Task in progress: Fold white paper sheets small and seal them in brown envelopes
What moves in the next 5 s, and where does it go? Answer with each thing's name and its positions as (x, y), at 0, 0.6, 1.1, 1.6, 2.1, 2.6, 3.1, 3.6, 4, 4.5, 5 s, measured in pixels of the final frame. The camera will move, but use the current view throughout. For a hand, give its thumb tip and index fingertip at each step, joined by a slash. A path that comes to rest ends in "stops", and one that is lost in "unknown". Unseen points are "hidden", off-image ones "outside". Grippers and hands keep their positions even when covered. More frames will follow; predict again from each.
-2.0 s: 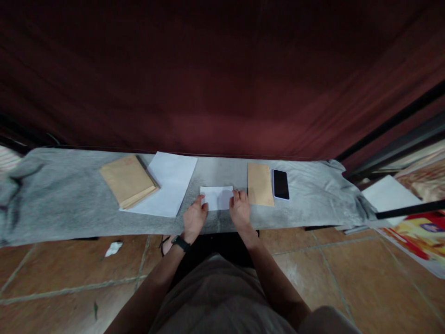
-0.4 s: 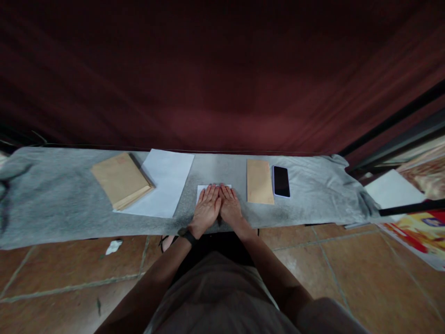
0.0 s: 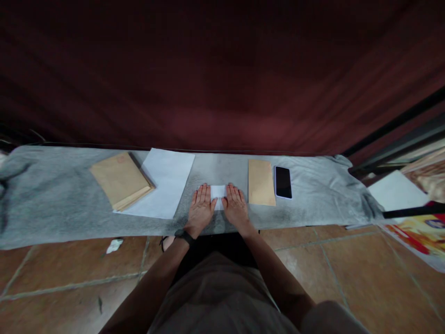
left hand: (215, 201)/(209, 187) (218, 203)/(209, 189) (207, 207)/(200, 192) (230, 209)/(234, 198) (228, 201)/(231, 190) (222, 225)/(225, 210) (221, 227)/(221, 214) (222, 230)/(223, 213) (220, 231)/(219, 211) (226, 221)/(227, 205) (225, 209)/(227, 194)
right hand: (223, 200)/(227, 187) (225, 203)/(228, 190) (223, 217)/(227, 202) (226, 221)/(227, 209) (226, 222)/(226, 209) (229, 207)/(229, 196) (203, 202)/(198, 195) (219, 217)/(218, 202) (226, 224)/(226, 208) (230, 225)/(229, 209) (230, 226)/(230, 210)

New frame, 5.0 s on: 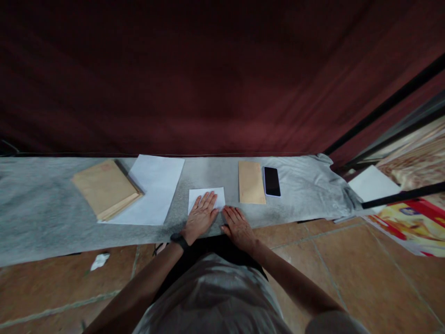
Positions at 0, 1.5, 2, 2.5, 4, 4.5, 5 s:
folded white paper: (207, 199) (207, 205) (214, 191) (210, 199) (209, 199) (206, 201) (205, 202)
left hand: (217, 211)/(218, 196) (195, 207)/(192, 206) (195, 195)/(188, 186) (196, 208)/(192, 191) (208, 206)/(206, 194) (209, 212)/(211, 199) (214, 230)/(217, 214)
right hand: (222, 227)/(221, 212) (211, 222)/(212, 207) (216, 203)/(212, 202) (215, 212)/(209, 214) (213, 204)/(213, 193) (216, 205)/(218, 191) (214, 204)/(212, 193)

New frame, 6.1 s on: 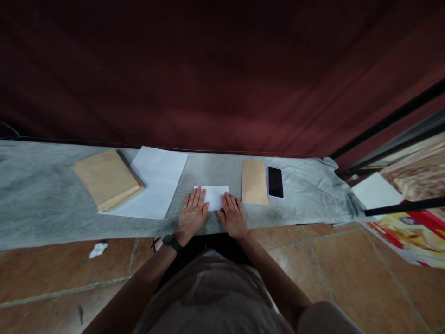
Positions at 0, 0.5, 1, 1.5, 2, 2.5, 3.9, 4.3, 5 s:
folded white paper: (212, 198) (212, 198) (211, 198) (211, 198) (208, 185) (208, 197) (210, 191) (208, 194) (211, 200)
left hand: (207, 205)/(205, 191) (203, 207)/(201, 192) (199, 213)/(203, 201) (201, 215)/(212, 206) (199, 200)/(202, 201) (199, 201)/(196, 201) (189, 192)/(189, 193) (190, 193)/(190, 186) (197, 199)/(197, 200)
right hand: (218, 213)/(220, 198) (221, 222)/(223, 206) (223, 223)/(226, 207) (225, 219)/(224, 206) (229, 207)/(231, 198) (224, 208)/(227, 209) unknown

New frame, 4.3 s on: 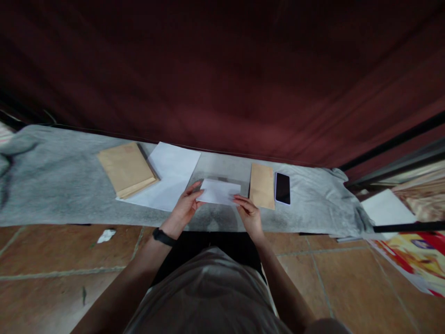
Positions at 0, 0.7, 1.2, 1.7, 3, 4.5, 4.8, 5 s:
left hand: (203, 189)/(202, 183) (208, 195)/(207, 196) (207, 189)/(206, 187) (225, 207)/(229, 197) (220, 211)/(214, 193) (211, 194)/(206, 182) (206, 186)/(204, 180) (216, 201)/(215, 192)
right hand: (238, 205)/(232, 202) (240, 198)/(239, 199) (235, 201)/(233, 202) (234, 198)/(232, 198) (222, 219)/(229, 204) (229, 210)/(227, 199) (231, 199)/(227, 200) (226, 205)/(224, 202)

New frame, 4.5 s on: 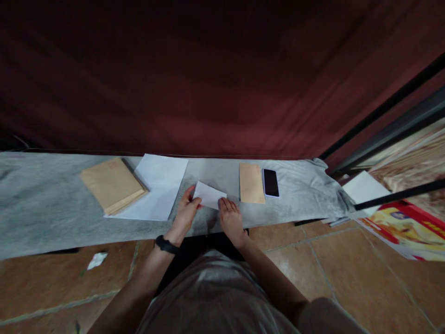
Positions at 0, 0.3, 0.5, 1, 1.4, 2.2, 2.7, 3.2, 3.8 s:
folded white paper: (209, 196) (211, 191) (210, 195) (217, 202) (214, 200) stops
brown envelope: (113, 184) (113, 184) (113, 184) (113, 184) (113, 184) (109, 181) (178, 205) (184, 218) (195, 217)
left hand: (201, 197)/(196, 187) (195, 189)/(194, 185) (207, 203)/(206, 195) (203, 204)/(202, 201) (178, 192)/(181, 190) (128, 203)/(130, 206) (201, 230)/(206, 222) (197, 241)/(202, 204) (201, 234)/(213, 205)
right hand: (222, 211)/(219, 200) (222, 200)/(218, 201) (218, 205)/(216, 203) (226, 201)/(227, 199) (228, 202)/(230, 202) (228, 203)/(230, 198) (199, 213)/(196, 211) (212, 223)/(205, 217) (218, 219)/(215, 216)

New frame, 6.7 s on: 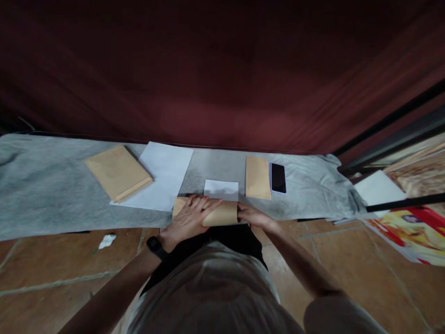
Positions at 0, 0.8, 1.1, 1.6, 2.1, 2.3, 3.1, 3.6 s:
folded white paper: (221, 191) (221, 193) (231, 186) (224, 199) (223, 198) (224, 198) (228, 195) (238, 195)
brown envelope: (206, 212) (174, 210) (174, 210) (175, 208) (191, 204) (193, 205) (200, 204) (209, 195)
left hand: (206, 222)/(219, 201) (180, 220)/(178, 193) (181, 221)/(178, 194) (182, 219)/(179, 192) (197, 217)/(193, 189) (199, 218)/(198, 190) (204, 217)/(209, 192) (209, 213)/(207, 188)
right hand: (230, 210)/(227, 207) (231, 197)/(234, 193) (242, 191)/(242, 190) (239, 197)/(236, 197) (229, 198)/(227, 204) (228, 198)/(225, 202) (227, 203)/(227, 200) (231, 201)/(231, 200)

